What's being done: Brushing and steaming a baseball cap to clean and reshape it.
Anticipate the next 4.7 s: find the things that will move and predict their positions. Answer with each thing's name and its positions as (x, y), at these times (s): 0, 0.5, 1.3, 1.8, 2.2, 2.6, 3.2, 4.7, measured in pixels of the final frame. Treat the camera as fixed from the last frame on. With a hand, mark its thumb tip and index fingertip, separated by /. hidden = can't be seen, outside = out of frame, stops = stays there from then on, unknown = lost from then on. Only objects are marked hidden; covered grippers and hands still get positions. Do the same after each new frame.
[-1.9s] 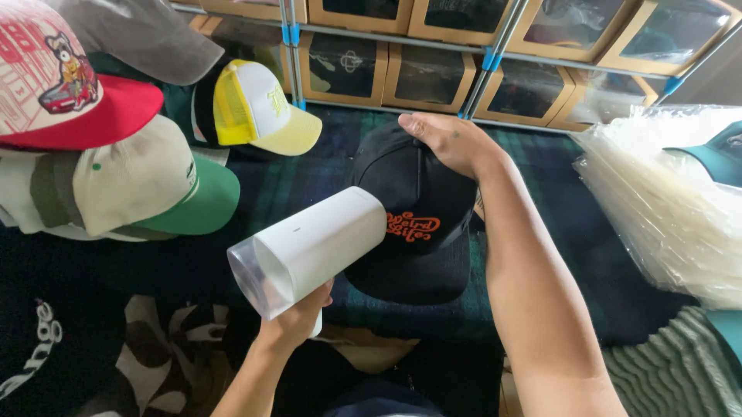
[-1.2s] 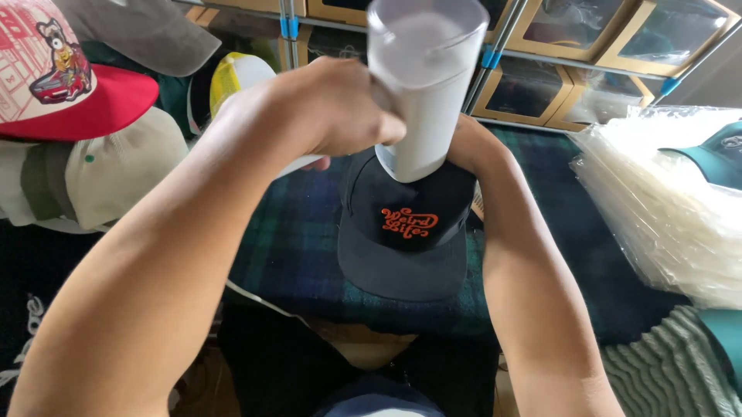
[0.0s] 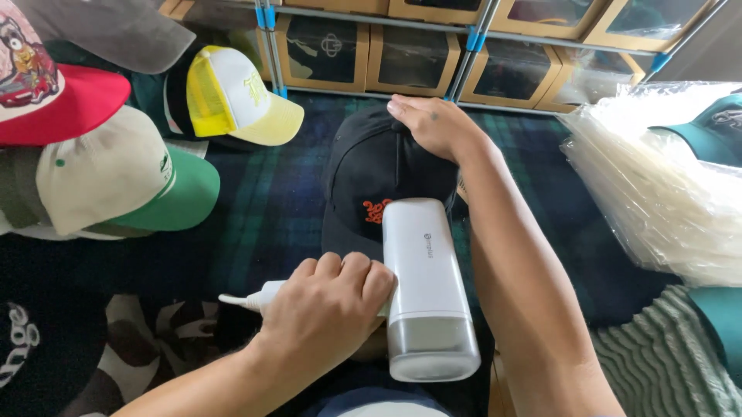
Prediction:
white handheld steamer: (424, 287) (452, 288) (297, 143) (325, 92) (276, 200) (265, 168) (264, 148) (257, 184)
black cap with orange lettering: (388, 188) (391, 190) (391, 203) (391, 201) (399, 197) (395, 197) stops
left hand: (374, 278)/(369, 282) (406, 272)/(398, 281) (315, 186)/(312, 183) (315, 158)/(316, 140) (282, 195)/(275, 190) (269, 185)/(267, 204) (264, 173)/(259, 185) (259, 210)/(255, 220)

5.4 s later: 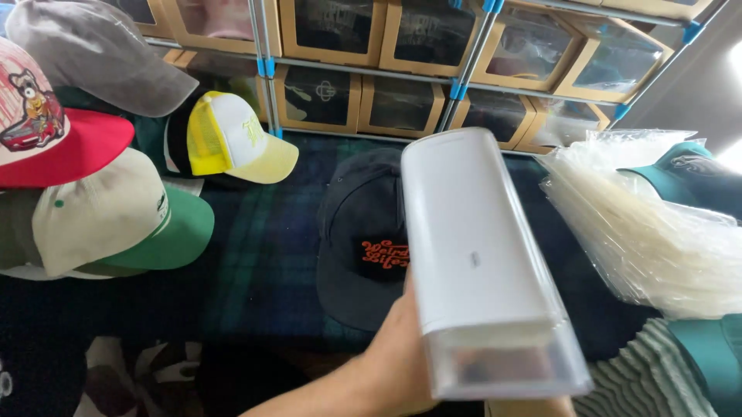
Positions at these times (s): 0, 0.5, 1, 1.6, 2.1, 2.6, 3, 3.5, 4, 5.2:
white handheld steamer: (485, 262) (501, 146) (374, 92) (458, 113) (457, 135) (515, 220) (517, 191) (482, 195) (514, 249) (514, 258)
black cap with orange lettering: (369, 236) (382, 244) (398, 245) (396, 247) (388, 245) stops
left hand: (495, 356)/(446, 249) (339, 164)/(358, 168) (393, 208)/(387, 190) (396, 207)/(379, 180) (408, 190)/(380, 153) (409, 171)/(390, 154) (410, 159)/(396, 156) (392, 156)/(392, 151) (403, 162)/(405, 157) (402, 156)/(403, 151)
right hand: (470, 351)/(459, 321) (531, 197)/(532, 161) (408, 101)/(410, 75) (493, 128)/(495, 125) (486, 145)/(484, 149) (515, 259)/(515, 239) (517, 235)/(522, 230) (493, 217)/(485, 219) (517, 307)/(526, 282) (506, 310)/(526, 300)

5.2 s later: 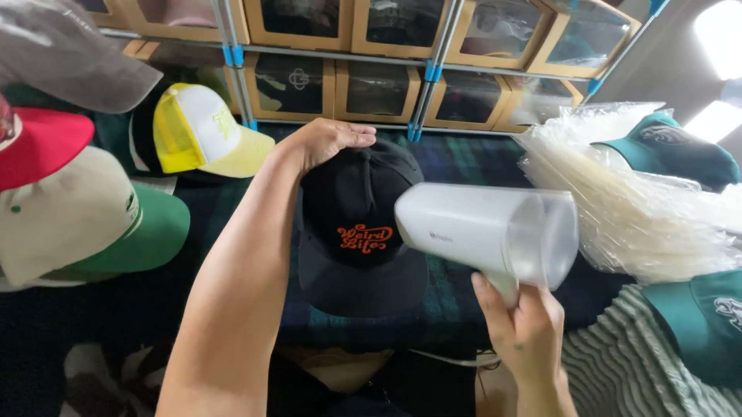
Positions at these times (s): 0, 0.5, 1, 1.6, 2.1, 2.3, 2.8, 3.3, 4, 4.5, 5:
white handheld steamer: (487, 234) (460, 164) (494, 255) (319, 254) (502, 261) (553, 272) (152, 287) (224, 208) stops
black cap with orange lettering: (363, 227) (376, 227) (365, 225) (369, 218) (359, 226) (356, 230) (356, 230) (356, 230) (362, 226) (364, 138) (359, 136)
left hand: (373, 140)/(375, 135) (386, 178)/(375, 148) (320, 211)/(284, 179) (267, 306)/(329, 260) (306, 290)/(324, 263) (290, 319)/(275, 294) (231, 318)/(238, 299) (230, 218)/(237, 224) (299, 201)/(298, 195) (315, 114)/(321, 126) (308, 129)/(311, 140)
right hand: (480, 285)/(500, 274) (465, 199)/(460, 198) (514, 304)/(527, 303) (357, 306)/(364, 250) (527, 303)/(532, 267) (566, 322)/(555, 324) (224, 342)/(212, 332) (419, 314)/(412, 321) (425, 188)/(411, 172) (417, 121)/(413, 119) (411, 141)/(411, 116)

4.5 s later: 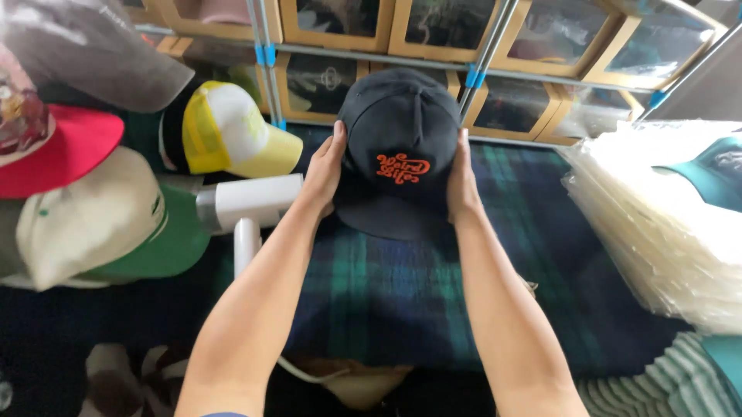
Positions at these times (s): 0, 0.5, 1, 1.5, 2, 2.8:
black cap with orange lettering: (400, 153) (392, 143) (396, 214) (392, 284) (386, 296) (392, 291)
left hand: (348, 123)/(353, 132) (338, 131)/(340, 142) (327, 208)/(320, 169) (340, 252)/(341, 214) (313, 242)/(320, 243) (380, 222)/(387, 225)
right hand: (457, 133)/(451, 127) (445, 149)/(448, 122) (483, 201)/(468, 181) (449, 240)/(444, 209) (442, 235)/(434, 224) (416, 231)/(412, 245)

